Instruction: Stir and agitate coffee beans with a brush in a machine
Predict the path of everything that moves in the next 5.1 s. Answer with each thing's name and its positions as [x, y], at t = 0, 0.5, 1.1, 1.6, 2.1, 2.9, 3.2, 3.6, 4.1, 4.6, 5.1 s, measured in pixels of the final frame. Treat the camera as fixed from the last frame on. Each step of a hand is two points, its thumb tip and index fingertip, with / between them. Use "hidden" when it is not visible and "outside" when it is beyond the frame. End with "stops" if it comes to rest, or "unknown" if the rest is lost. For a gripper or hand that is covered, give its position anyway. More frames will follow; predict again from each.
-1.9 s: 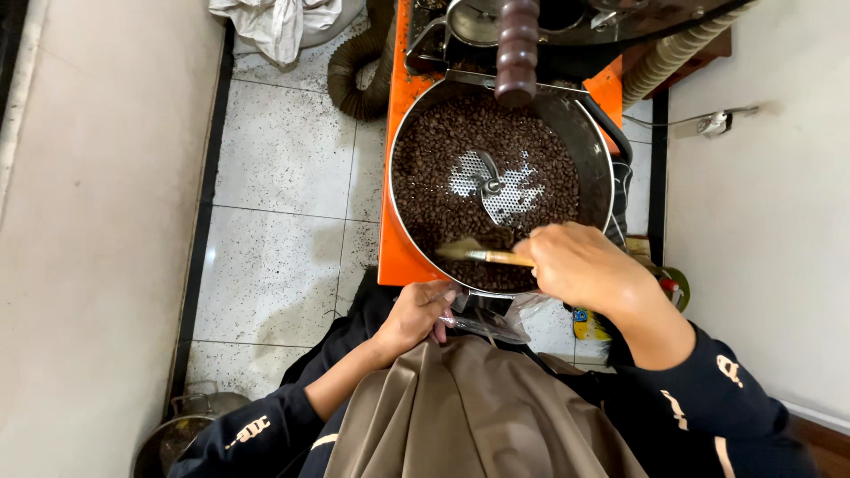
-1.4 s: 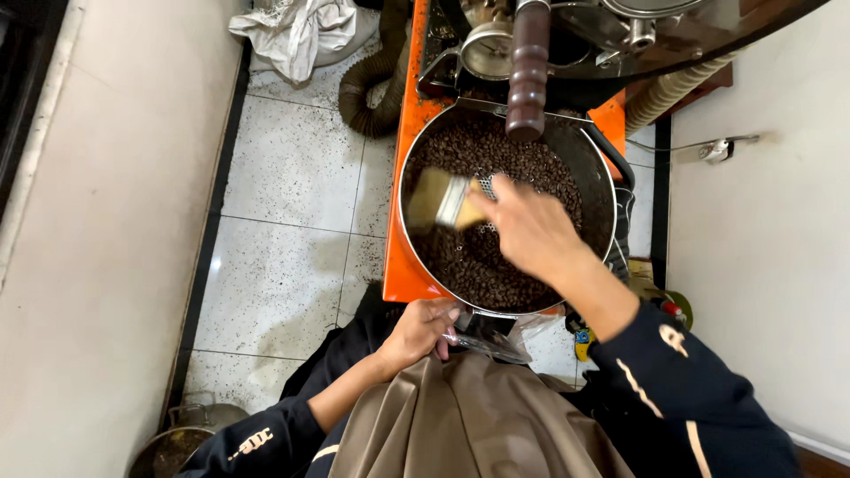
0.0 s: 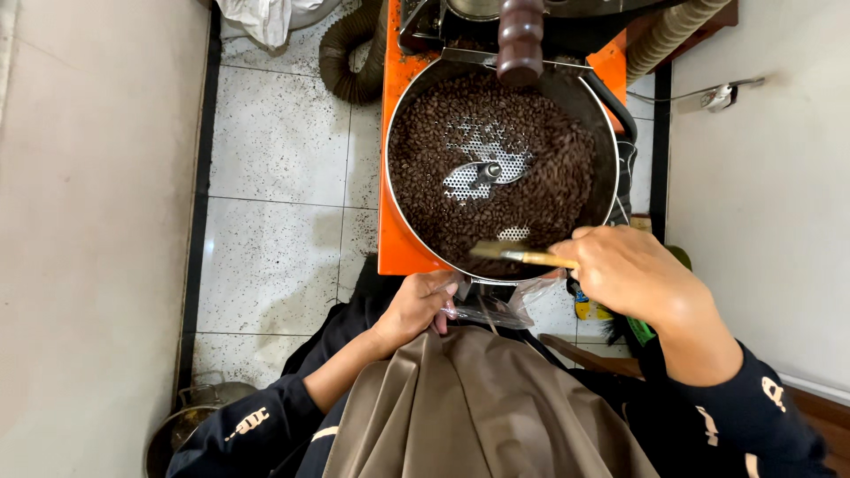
paintbrush with yellow wooden handle: [518, 255] [547, 198] [606, 266] [647, 268] [618, 241] [540, 129] [541, 209] [505, 266] [495, 268] [439, 144] [506, 260]
left hand: [454, 286]/[466, 283] [449, 292]/[466, 286] [450, 304]/[467, 281] [452, 311]/[463, 276] [439, 299]/[456, 276] [443, 302]/[457, 276] stops
right hand: [601, 258]/[545, 254] [600, 234]/[576, 219] [558, 276]/[574, 263] [565, 292]/[576, 276] [570, 287]/[577, 273] [570, 161]/[563, 149] [594, 230]/[584, 233] [579, 264]/[554, 269] [564, 260]/[540, 267] [492, 181]/[465, 159] [567, 254]/[521, 251]

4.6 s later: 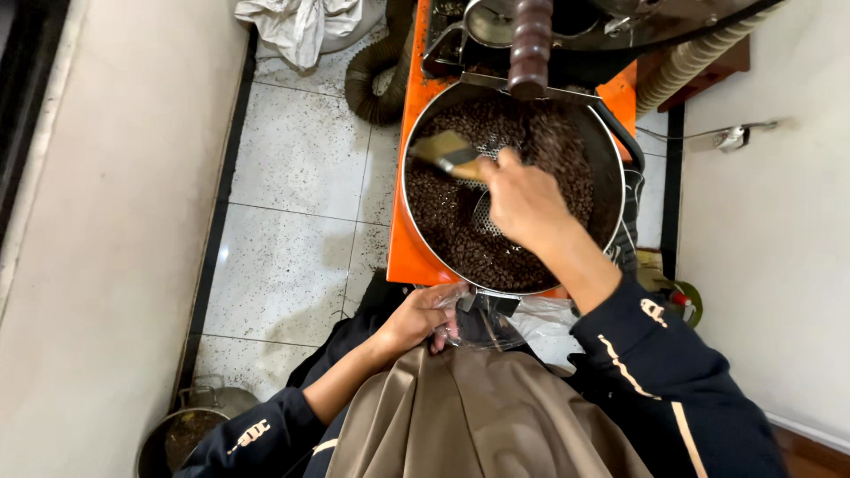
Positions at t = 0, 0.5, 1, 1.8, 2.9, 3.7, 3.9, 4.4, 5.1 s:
paintbrush with yellow wooden handle: [456, 158] [513, 269] [521, 275] [536, 250] [564, 139] [537, 252] [524, 267] [522, 252] [503, 139]
right hand: [504, 196]/[479, 174] [571, 266]/[528, 262] [589, 270]/[547, 266] [603, 259]/[599, 277] [605, 173]/[589, 162] [610, 257]/[581, 258] [595, 268]/[569, 268] [582, 268]/[553, 264] [546, 164]/[536, 158]

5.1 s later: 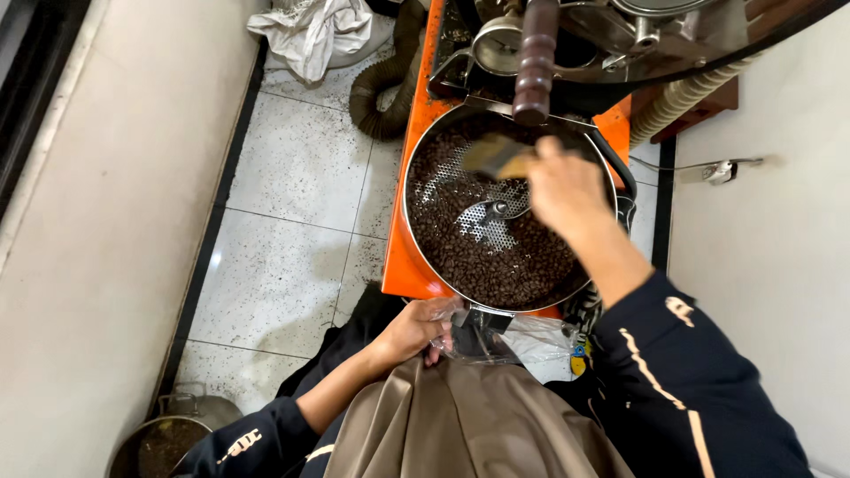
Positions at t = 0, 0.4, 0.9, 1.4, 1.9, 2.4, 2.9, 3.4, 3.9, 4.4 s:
paintbrush with yellow wooden handle: [502, 159] [564, 229] [534, 278] [511, 288] [493, 160] [529, 264] [510, 285] [489, 236] [536, 159] [521, 291]
right hand: [542, 185]/[533, 180] [616, 247]/[614, 262] [600, 278]/[577, 284] [579, 285]/[554, 284] [546, 203]/[533, 196] [592, 272]/[576, 270] [576, 293]/[556, 298] [559, 253]/[516, 241] [572, 185]/[565, 184] [582, 289]/[572, 304]

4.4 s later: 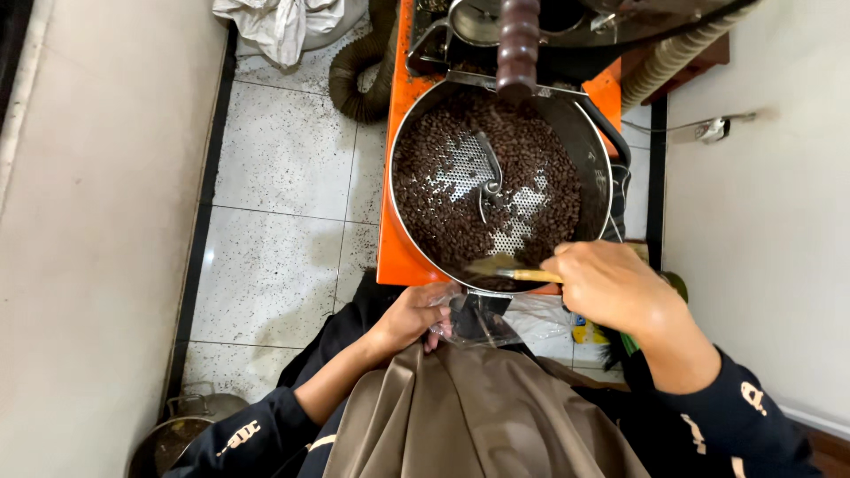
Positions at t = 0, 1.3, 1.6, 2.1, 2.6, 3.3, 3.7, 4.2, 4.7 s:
paintbrush with yellow wooden handle: [513, 274] [496, 127] [556, 178] [520, 243] [498, 267] [536, 143] [534, 247] [504, 260] [476, 186]
right hand: [575, 267]/[565, 282] [537, 156]/[525, 143] [595, 200]/[594, 206] [581, 271]/[566, 282] [565, 269]/[533, 273] [572, 170]/[564, 158] [583, 267]/[577, 277] [563, 263]/[559, 275] [540, 205]/[520, 201]

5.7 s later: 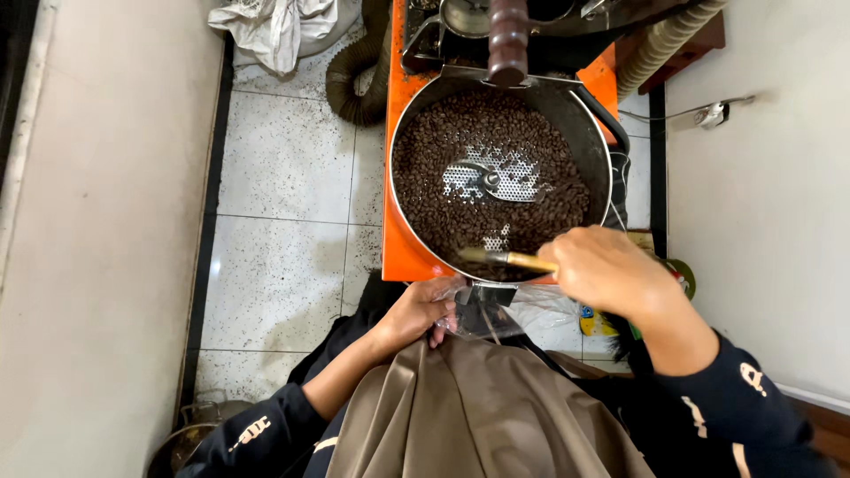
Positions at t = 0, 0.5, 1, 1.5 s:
paintbrush with yellow wooden handle: [505, 258] [484, 258] [449, 135] [544, 211]
right hand: [568, 262]/[560, 274] [540, 257]/[517, 256] [497, 152]/[478, 148] [601, 227]/[600, 236]

